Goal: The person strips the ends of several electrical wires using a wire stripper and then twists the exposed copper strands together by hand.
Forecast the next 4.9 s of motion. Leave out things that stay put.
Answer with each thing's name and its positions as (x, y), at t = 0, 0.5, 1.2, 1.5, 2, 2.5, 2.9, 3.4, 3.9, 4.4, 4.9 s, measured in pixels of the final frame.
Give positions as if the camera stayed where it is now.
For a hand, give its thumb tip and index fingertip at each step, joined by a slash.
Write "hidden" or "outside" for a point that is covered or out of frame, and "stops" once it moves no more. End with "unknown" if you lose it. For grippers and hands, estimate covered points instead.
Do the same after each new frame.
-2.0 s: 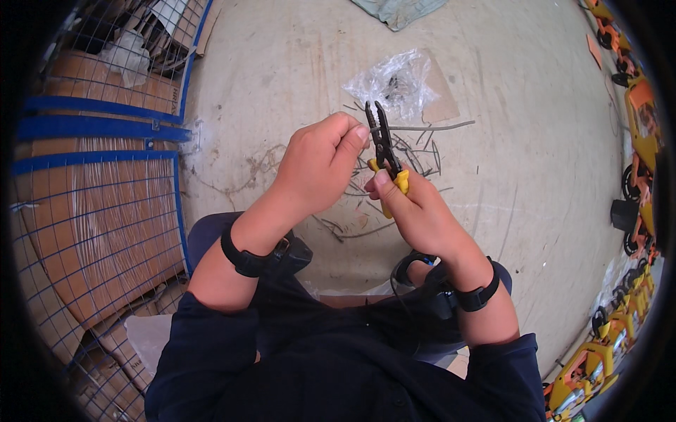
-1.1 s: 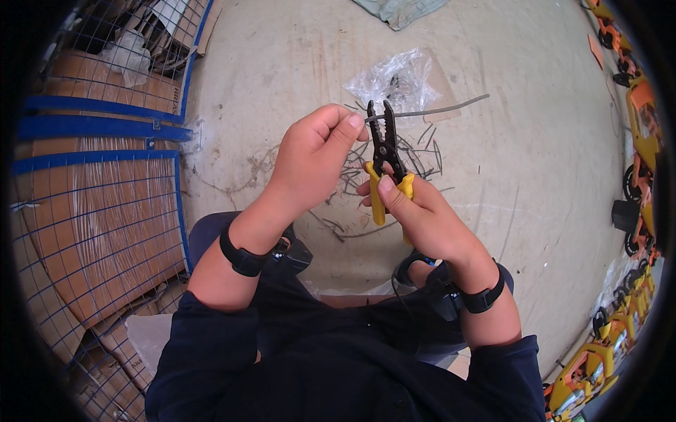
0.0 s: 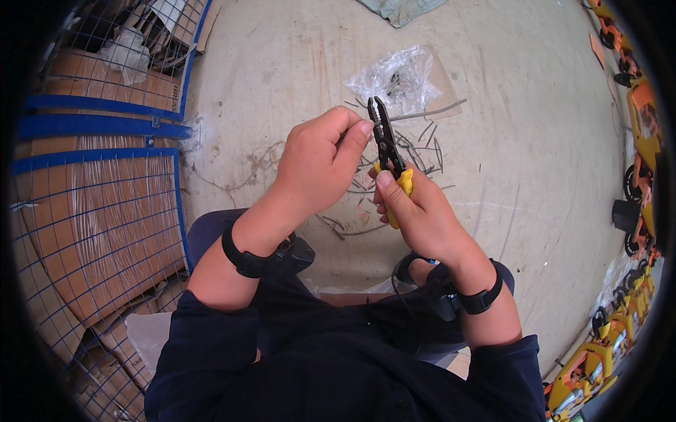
yellow-handled wire stripper: (390, 159) (391, 160) (391, 164) (390, 175) (395, 196) (386, 213) stops
gray electrical cable: (375, 123) (374, 124) (376, 130) (378, 152) (361, 134) (356, 182) (392, 237) (408, 263) (402, 246) (377, 294) (307, 269)
left hand: (365, 126)/(359, 136) (365, 124)/(363, 141) (366, 134)/(361, 144) (370, 144)/(361, 148) (344, 138)/(344, 147) (335, 176)/(334, 175) (376, 234)/(384, 244) (397, 254)/(398, 249) (392, 241)/(384, 244) (356, 289)/(362, 289) (268, 256)/(270, 252)
right hand: (379, 176)/(380, 188) (377, 177)/(389, 183) (384, 183)/(392, 171) (387, 197)/(386, 193) (391, 209)/(398, 204) (390, 218)/(384, 205) (410, 255)/(399, 248) (417, 271)/(399, 277) (415, 256)/(417, 253) (397, 305)/(398, 301) (459, 286)/(456, 287)

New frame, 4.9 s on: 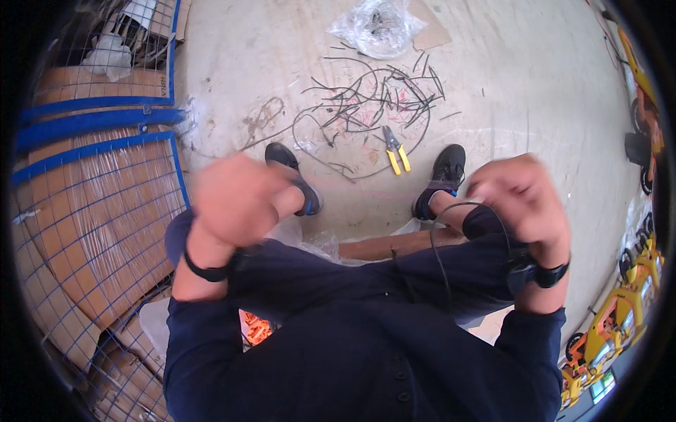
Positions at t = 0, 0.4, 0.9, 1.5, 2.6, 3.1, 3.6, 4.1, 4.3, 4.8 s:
yellow-handled wire stripper: (395, 149) (395, 149) (395, 149) (395, 149) (395, 149) (392, 151) (386, 148) (348, 131) (342, 122) (336, 119)
gray electrical cable: (301, 184) (250, 95) (293, 106) (311, 130) (281, 71) (280, 67) (272, 35) (283, 35) (307, 52) (320, 68)
left hand: (254, 175)/(254, 167) (236, 97)/(235, 101) (274, 109)/(271, 110) (293, 140)/(293, 133) (258, 106)/(269, 86) (259, 101)/(265, 89) (253, 70)/(267, 55) (269, 67)/(278, 46) (289, 81)/(294, 65) (303, 88)/(301, 74)
right hand: (490, 181)/(486, 185) (450, 137)/(457, 131) (278, 369)/(274, 333) (367, 167)/(360, 132) (396, 154)/(409, 141) (395, 167)/(404, 157) (391, 157)/(403, 163) (383, 166)/(355, 117) (381, 165)/(357, 110) (379, 167)/(357, 112)

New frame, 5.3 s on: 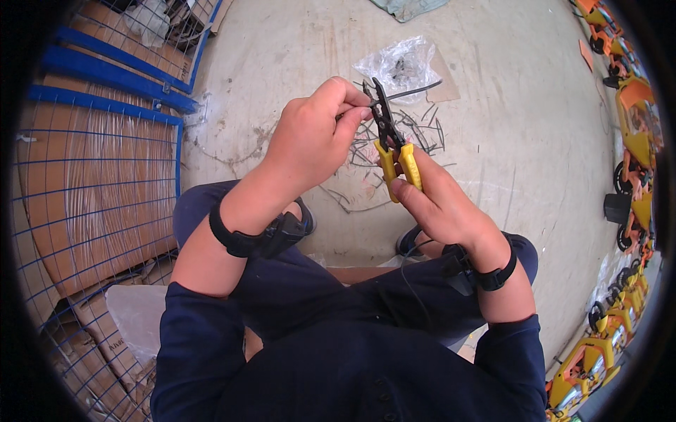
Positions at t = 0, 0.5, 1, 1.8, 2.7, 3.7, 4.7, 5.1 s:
gray electrical cable: (375, 102) (369, 104) (380, 115) (376, 105) (381, 113) stops
left hand: (362, 111)/(358, 103) (354, 112)/(351, 109) (370, 123)/(370, 120) (368, 113)/(365, 109) (373, 120)/(370, 115) (370, 123)/(365, 122) (369, 117)/(365, 118) (369, 118)/(361, 125)
right hand: (397, 186)/(392, 151) (396, 185)/(395, 134) (390, 169)/(392, 173) (390, 160)/(393, 161) (389, 174)/(383, 172) (392, 175)/(397, 179) (387, 167)/(396, 174) (387, 172)/(392, 177)

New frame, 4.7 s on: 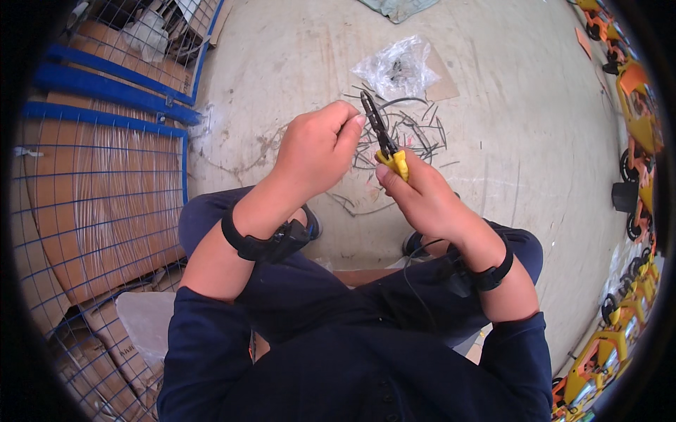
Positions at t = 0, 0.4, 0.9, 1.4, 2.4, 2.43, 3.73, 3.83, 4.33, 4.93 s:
yellow-handled wire stripper: (387, 147) (387, 148) (389, 149) (385, 169) (389, 200) stops
gray electrical cable: (367, 114) (366, 116) (364, 116) (340, 84) (402, 133) (406, 132) (395, 233) (394, 246) (365, 220) (183, 106)
left hand: (359, 120)/(356, 121) (358, 120)/(352, 128) (357, 121)/(351, 129) (324, 97)/(323, 101) (384, 138)/(387, 133) (387, 139)/(391, 133) (376, 234)/(383, 228) (376, 249)/(379, 240) (351, 223)/(348, 216) (190, 114)/(195, 117)
right hand: (381, 168)/(392, 174) (381, 173)/(388, 177) (379, 170)/(388, 173) (387, 180)/(391, 167) (443, 142)/(425, 144) (443, 142)/(425, 144) (410, 238)/(414, 232) (411, 253)/(413, 245) (456, 235)/(455, 225) (579, 177)/(571, 186)

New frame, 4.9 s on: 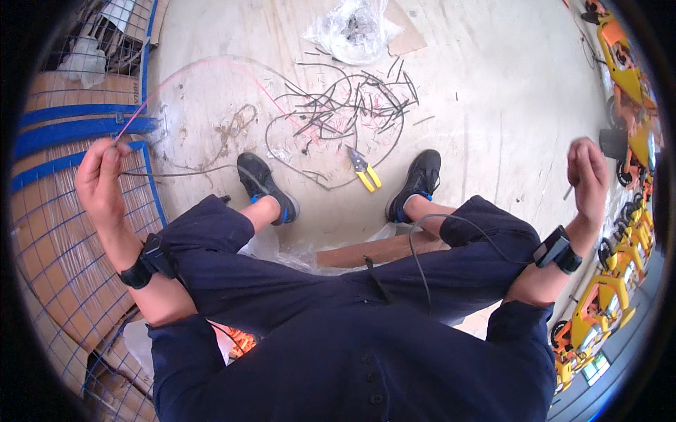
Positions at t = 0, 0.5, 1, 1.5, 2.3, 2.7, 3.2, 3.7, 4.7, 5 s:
yellow-handled wire stripper: (362, 168) (362, 168) (362, 168) (362, 168) (363, 163) (373, 144) (363, 145) (359, 145) (347, 147) (353, 144)
gray electrical cable: (119, 139) (308, 140) (334, 110) (259, 72) (264, 76) (294, 74) (329, 112) (319, 114) (312, 112) (321, 113)
left hand: (128, 146)/(134, 146) (295, 143)/(293, 140) (289, 134)/(298, 135) (246, 105)/(254, 88) (245, 100)/(250, 95) (277, 101)/(281, 89) (318, 129)/(317, 115) (304, 130)/(304, 121) (297, 127)/(298, 120) (306, 128)/(308, 120)
right hand: (571, 143)/(562, 152) (405, 110)/(404, 73) (433, 105)/(431, 105) (380, 151)/(388, 146) (359, 174)/(361, 170) (387, 178)/(353, 154) (374, 192)/(343, 156) (370, 177)/(347, 134) (357, 178)/(352, 138) (361, 177)/(354, 140)

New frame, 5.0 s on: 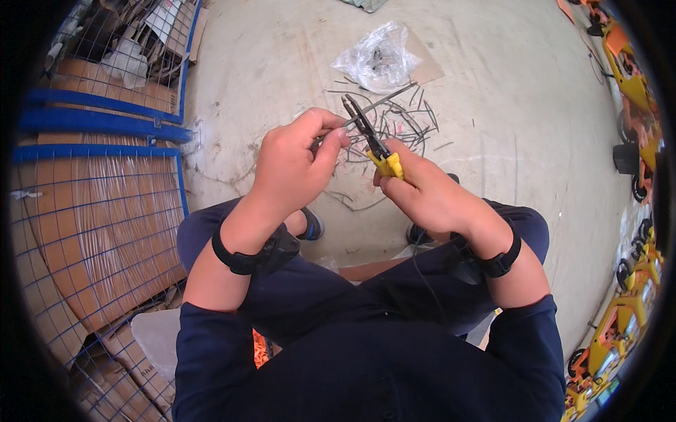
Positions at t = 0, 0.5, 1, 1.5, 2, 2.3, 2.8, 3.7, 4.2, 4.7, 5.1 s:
yellow-handled wire stripper: (378, 150) (381, 151) (373, 154) (376, 154) (374, 156) (375, 156) (375, 155) (375, 156) (374, 170) (381, 178) (355, 189)
gray electrical cable: (351, 120) (349, 123) (349, 123) (354, 120) (352, 123) (352, 123) (352, 123) (350, 122) (334, 94) (337, 122) (337, 102)
left hand: (337, 133)/(340, 126) (339, 133)/(339, 126) (344, 133)/(339, 129) (347, 131)/(343, 128) (345, 129)/(340, 134) (345, 130)/(341, 138) (344, 129)/(339, 138) (342, 129)/(339, 138) (316, 109)/(318, 116) (322, 128)/(321, 124) (319, 114)/(317, 109)
right hand: (385, 180)/(378, 150) (367, 165)/(382, 164) (365, 170)/(372, 150) (371, 175)/(374, 167) (368, 175)/(376, 165) (371, 174)/(377, 163) (370, 174)/(377, 170) (366, 169)/(381, 164) (367, 177)/(380, 177) (374, 185)/(390, 182) (371, 122)/(368, 114)

